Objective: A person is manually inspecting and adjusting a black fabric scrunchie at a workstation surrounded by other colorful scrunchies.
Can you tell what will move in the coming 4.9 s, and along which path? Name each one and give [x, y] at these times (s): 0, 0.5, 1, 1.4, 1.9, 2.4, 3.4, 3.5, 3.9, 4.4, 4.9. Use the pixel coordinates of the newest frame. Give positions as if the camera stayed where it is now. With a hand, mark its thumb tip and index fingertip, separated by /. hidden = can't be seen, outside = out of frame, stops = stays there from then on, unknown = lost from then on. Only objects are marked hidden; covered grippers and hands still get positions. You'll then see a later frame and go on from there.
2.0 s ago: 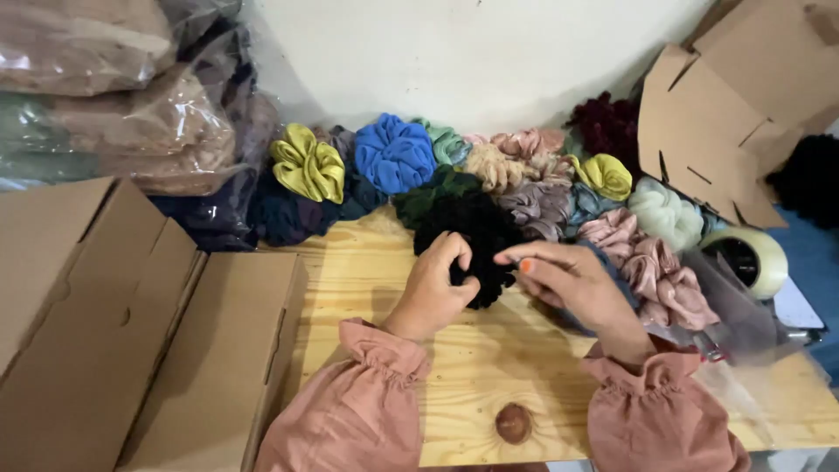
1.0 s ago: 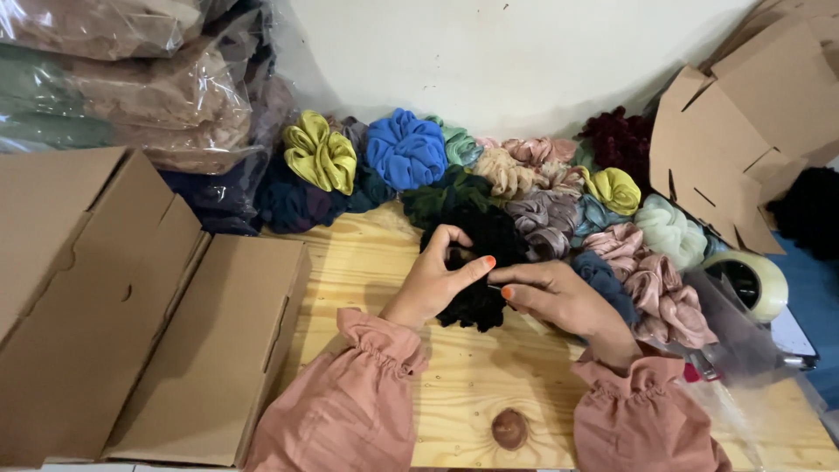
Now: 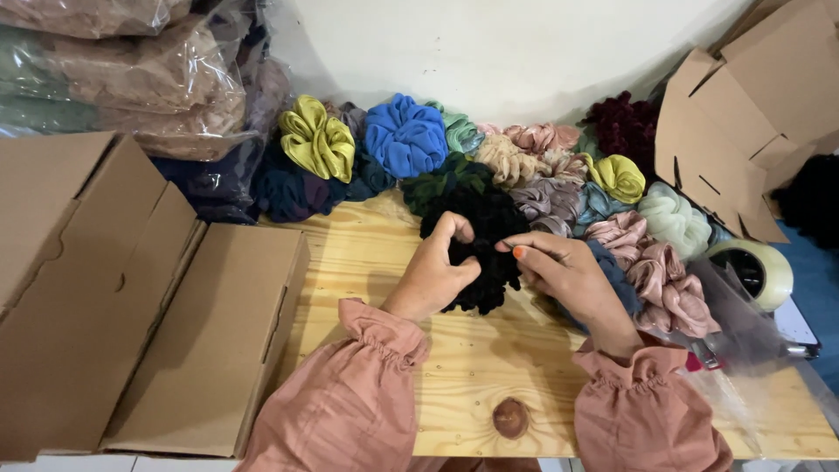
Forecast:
small metal tool: [510, 248] [510, 246] [508, 247] [508, 249] [498, 264] [504, 255] stops
left hand: [475, 260]/[469, 236] [498, 267]/[467, 227] [466, 256]/[463, 230] [469, 264]/[470, 237] [479, 245]/[461, 226] [475, 256]/[469, 223] [479, 233]/[469, 224] [478, 231]/[470, 222] [458, 229]/[454, 223] [467, 226]/[464, 219] [472, 238]/[474, 222]
right hand: [520, 251]/[500, 243] [524, 252]/[503, 244] [521, 252]/[500, 242] [519, 250]/[500, 240] [509, 268]/[491, 250] [516, 256]/[494, 245] [522, 251]/[502, 239] [513, 254]/[497, 244] [514, 255]/[495, 251] [510, 260]/[492, 255] [518, 258]/[499, 242]

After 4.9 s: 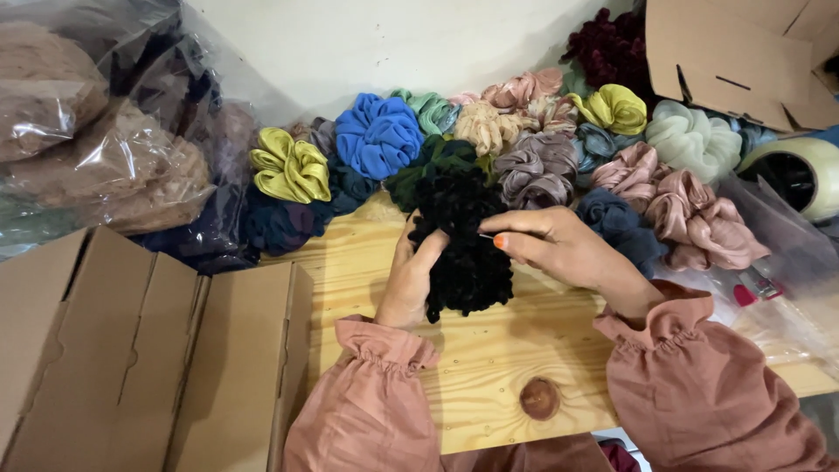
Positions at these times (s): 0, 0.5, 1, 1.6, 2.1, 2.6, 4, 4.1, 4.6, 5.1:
left hand: [449, 229]/[448, 211] [439, 232]/[426, 198] [449, 243]/[438, 222] [455, 220]/[453, 210] [459, 244]/[443, 223] [465, 232]/[455, 223] [472, 245]/[456, 227] [468, 238]/[452, 229] [455, 231]/[445, 222] [454, 230]/[443, 221]
right hand: [501, 236]/[478, 225] [497, 232]/[478, 231] [505, 231]/[483, 231] [504, 237]/[480, 235] [511, 226]/[487, 229] [502, 235]/[484, 241] [502, 233]/[482, 237] [505, 234]/[483, 238] [501, 237]/[480, 235] [500, 234]/[479, 230]

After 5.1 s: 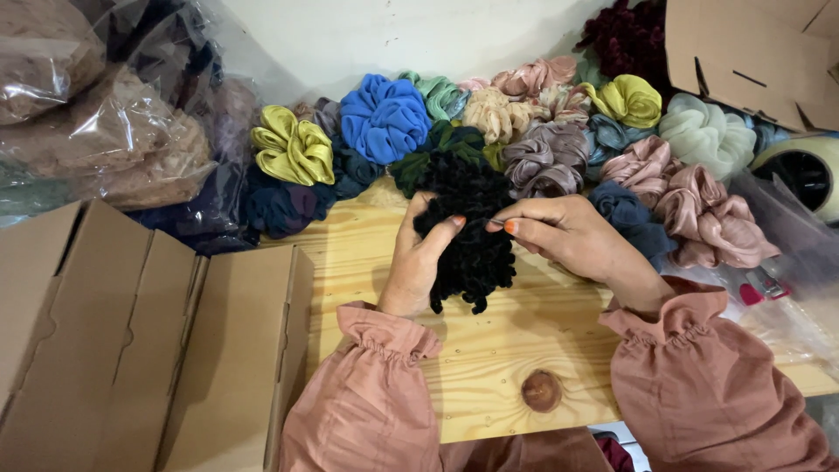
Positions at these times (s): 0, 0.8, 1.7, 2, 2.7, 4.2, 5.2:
left hand: [464, 217]/[453, 208] [464, 217]/[453, 210] [464, 219]/[452, 210] [463, 218]/[451, 210] [465, 220]/[453, 210] [476, 239]/[458, 212] [472, 234]/[455, 208]
right hand: [510, 223]/[489, 219] [510, 228]/[488, 230] [508, 233]/[488, 234] [508, 233]/[486, 234] [508, 234]/[487, 234] [512, 228]/[500, 239] [513, 219]/[499, 228]

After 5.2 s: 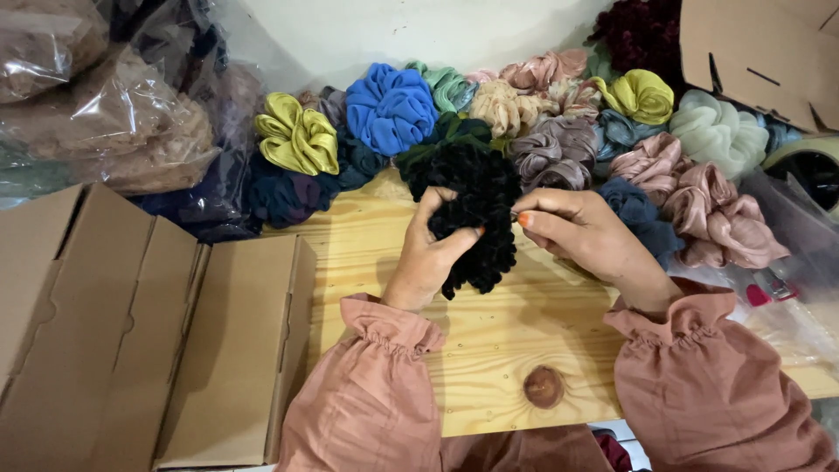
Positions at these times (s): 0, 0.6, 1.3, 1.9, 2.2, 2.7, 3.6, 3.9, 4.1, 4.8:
left hand: [478, 229]/[461, 202] [484, 228]/[467, 203] [487, 221]/[465, 203] [489, 219]/[472, 201] [490, 217]/[476, 204] stops
right hand: [521, 214]/[507, 223] [526, 219]/[507, 227] [514, 216]/[518, 240] stops

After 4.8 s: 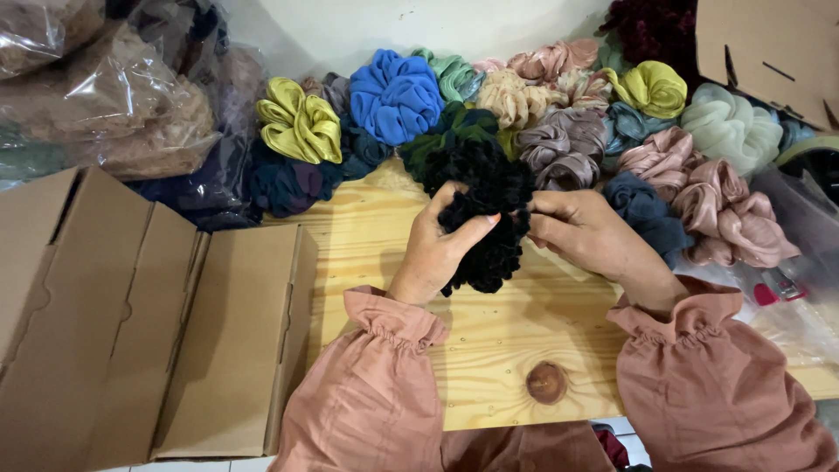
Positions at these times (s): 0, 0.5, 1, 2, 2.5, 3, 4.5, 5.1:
small metal tool: [528, 211] [528, 212] [530, 212] [522, 213] [526, 214] [525, 220] [515, 194] [530, 210]
left hand: [498, 216]/[484, 200] [499, 217]/[485, 198] [499, 216]/[483, 196] [488, 222]/[477, 196] [482, 229]/[475, 192] [490, 234]/[483, 205] [488, 208]/[482, 185] [490, 223]/[485, 192]
right hand: [523, 217]/[529, 236] [522, 217]/[527, 235] [523, 215]/[529, 232] [526, 210]/[535, 235] [526, 217]/[523, 234] [525, 228]/[539, 251] [525, 198]/[515, 209] [526, 212]/[562, 233]

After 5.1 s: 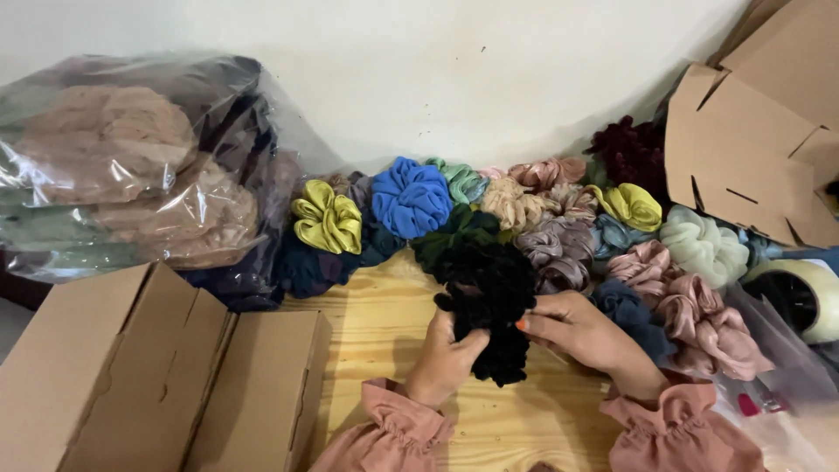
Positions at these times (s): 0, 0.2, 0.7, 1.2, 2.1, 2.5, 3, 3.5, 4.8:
left hand: [486, 323]/[482, 294] [484, 327]/[488, 296] [484, 319]/[483, 291] [475, 321]/[477, 294] [479, 330]/[479, 313] [476, 328]/[476, 306] [490, 333]/[492, 309] [485, 328]/[480, 310] [490, 319]/[474, 321]
right hand: [518, 319]/[549, 341] [532, 317]/[502, 317] [524, 317]/[497, 315] [523, 321]/[500, 325] [534, 307]/[513, 309] [538, 301]/[519, 304] [532, 317]/[510, 312] stops

